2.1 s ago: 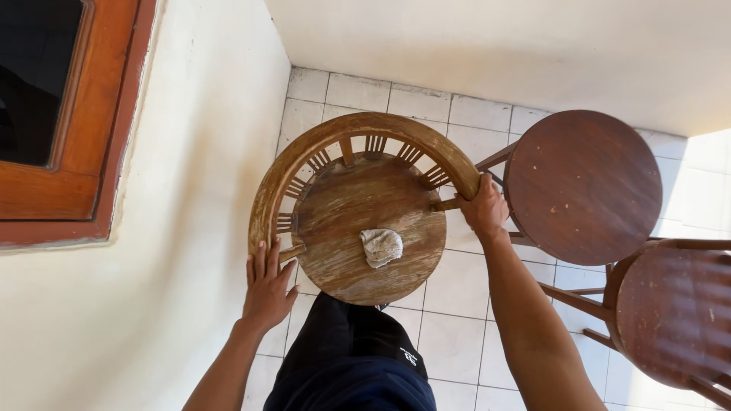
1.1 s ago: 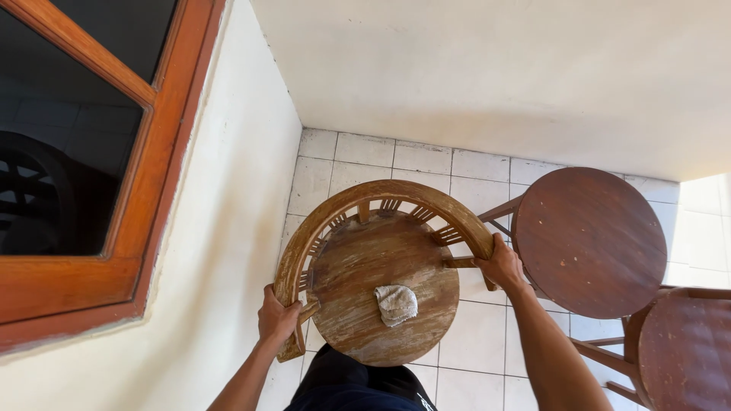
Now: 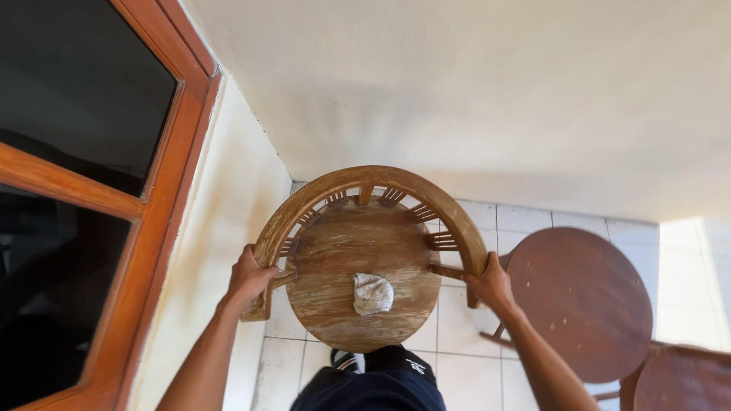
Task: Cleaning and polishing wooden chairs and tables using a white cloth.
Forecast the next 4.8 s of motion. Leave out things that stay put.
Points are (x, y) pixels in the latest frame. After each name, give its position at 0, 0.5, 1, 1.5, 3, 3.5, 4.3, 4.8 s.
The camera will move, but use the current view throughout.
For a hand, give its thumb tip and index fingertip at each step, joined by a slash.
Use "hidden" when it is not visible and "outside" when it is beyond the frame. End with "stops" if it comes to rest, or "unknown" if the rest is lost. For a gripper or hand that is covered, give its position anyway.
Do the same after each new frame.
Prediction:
white cloth: (372, 293) (372, 293) (372, 293) (372, 293) (372, 293) (372, 293) (360, 379) outside
left hand: (276, 272)/(261, 252) (278, 275)/(264, 256) (277, 273)/(263, 256) (279, 273)/(263, 255) (314, 326)/(301, 301) outside/(329, 407) outside outside
right hand: (465, 277)/(484, 261) (464, 279)/(482, 265) (462, 279)/(481, 265) (457, 274)/(484, 256) (413, 310)/(413, 302) (397, 328)/(401, 326) (370, 377)/(373, 373) outside

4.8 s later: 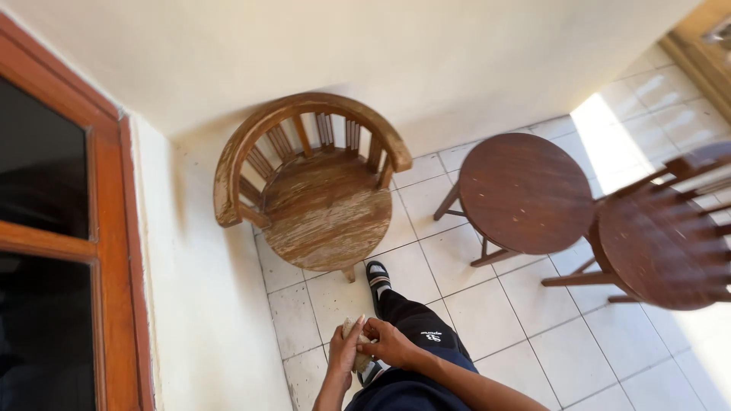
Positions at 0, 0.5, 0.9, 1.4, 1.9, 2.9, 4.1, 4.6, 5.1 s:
white cloth: (356, 340) (381, 368) (462, 311) (529, 282) (532, 239) (490, 196) stops
round dark wooden table: (525, 193) (525, 193) (525, 193) (525, 193) (525, 193) (520, 177) (514, 177) (481, 154) (461, 144)
left hand: (361, 318)/(358, 324) (383, 340)/(382, 344) (473, 281)/(468, 288) (539, 254)/(543, 259) (553, 215)/(526, 213) (476, 172)/(455, 190) (464, 161)/(448, 187) (423, 150)/(415, 172) (409, 150)/(402, 166)
right hand: (360, 346)/(365, 338) (457, 343)/(457, 344) (572, 328)/(566, 327) (598, 271)/(589, 268) (555, 227)/(554, 225) (582, 179)/(593, 176) (570, 157)/(574, 161) (535, 131)/(542, 133) (512, 118)/(520, 121)

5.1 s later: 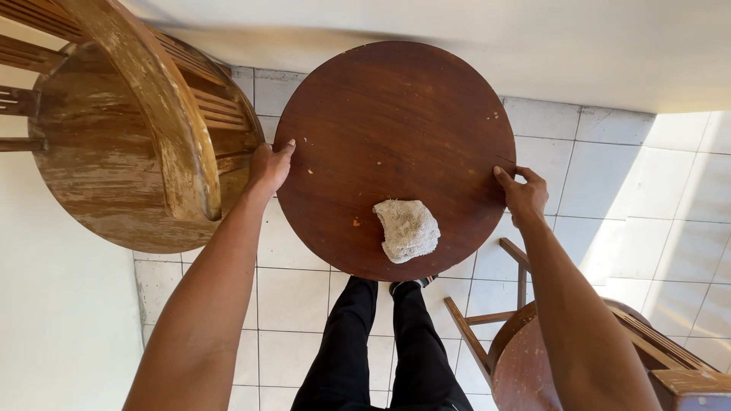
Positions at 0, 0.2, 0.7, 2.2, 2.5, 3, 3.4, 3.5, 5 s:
white cloth: (407, 229) (407, 229) (407, 229) (407, 229) (401, 216) (421, 316) (459, 363) (461, 371) (634, 316)
dark reddish-brown wooden chair: (577, 365) (577, 365) (577, 365) (577, 365) (577, 365) (577, 365) (577, 365) (577, 365) (562, 356)
left hand: (292, 141)/(277, 156) (292, 143)/(275, 152) (293, 151)/(280, 148) (306, 158)/(272, 143) (353, 266)/(327, 246) (402, 359)/(393, 344) outside outside outside/(695, 387)
right hand: (495, 169)/(510, 173) (492, 165)/(508, 166) (494, 158)/(509, 161) (504, 173)/(515, 169) (415, 224)/(435, 202) (451, 361)/(452, 341) outside outside outside

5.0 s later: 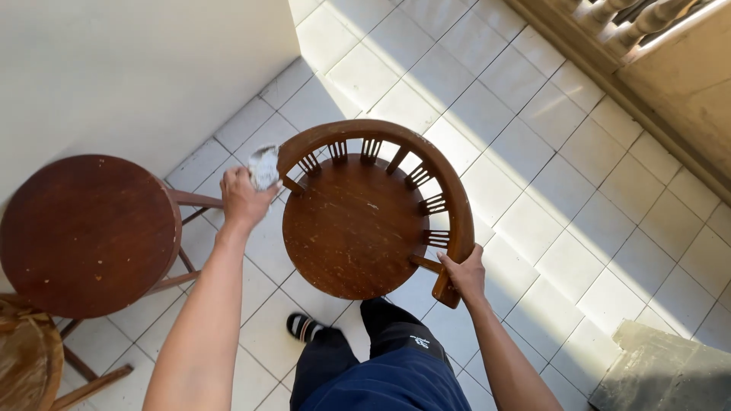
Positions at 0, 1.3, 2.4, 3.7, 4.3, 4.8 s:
white cloth: (264, 168) outside outside outside outside outside
dark reddish-brown wooden chair: (360, 223) (229, 346) (221, 381) outside stops
left hand: (280, 186)/(249, 172) outside outside outside outside outside
right hand: (440, 252)/(470, 244) (254, 346)/(260, 313) (182, 384)/(174, 354) outside outside outside

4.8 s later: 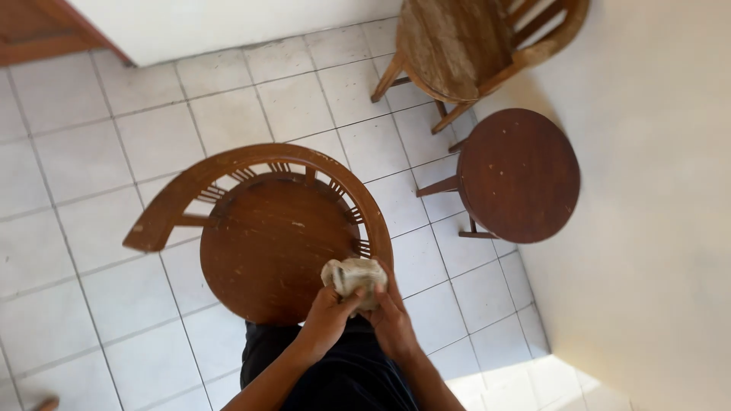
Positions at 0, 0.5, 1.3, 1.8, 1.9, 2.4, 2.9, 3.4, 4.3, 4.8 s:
white cloth: (355, 280) (381, 278) (373, 370) (377, 328) (381, 325) (381, 297) (386, 287) (381, 287) (389, 244) (387, 281)
left hand: (363, 289)/(369, 292) (379, 305)/(364, 282) (364, 335)/(370, 340) (373, 314)/(375, 301) (377, 313)/(383, 299) (361, 309)/(354, 298) (352, 302)/(352, 292) (349, 317)/(352, 300) (410, 280)/(378, 255) (419, 321)/(389, 287)
right hand: (380, 279)/(373, 260) (387, 322)/(373, 298) (388, 369)/(368, 364) (382, 353)/(382, 339) (380, 345)/(383, 312) (393, 317)/(373, 304) (396, 306)/(380, 299) (402, 304)/(383, 312) (397, 260)/(383, 251) (408, 301)/(396, 283)

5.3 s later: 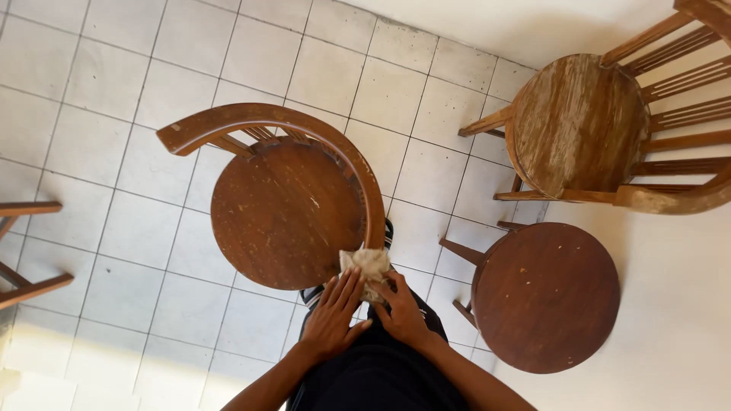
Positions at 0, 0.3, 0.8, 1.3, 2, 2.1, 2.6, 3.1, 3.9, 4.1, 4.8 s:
white cloth: (365, 271) (374, 189) (378, 239) (372, 264) (376, 215) (368, 171) (374, 177) (359, 166) (354, 160) (293, 115) (226, 103)
left hand: (370, 314)/(357, 270) (390, 223)/(368, 190) (395, 278)/(369, 241) (382, 303)/(368, 268) (386, 248)/(375, 220) (383, 203)/(362, 179) (399, 204)/(374, 183) (396, 195)/(359, 171) (389, 183)/(354, 163) (337, 122)/(304, 118) (263, 92)/(234, 104)
right hand: (378, 295)/(373, 274) (389, 209)/(381, 188) (392, 258)/(379, 239) (393, 286)/(382, 267) (395, 233)/(383, 218) (387, 191)/(372, 175) (399, 184)/(378, 173) (389, 179)/(372, 167) (388, 169)/(365, 161) (329, 114)/(301, 108) (256, 91)/(230, 92)

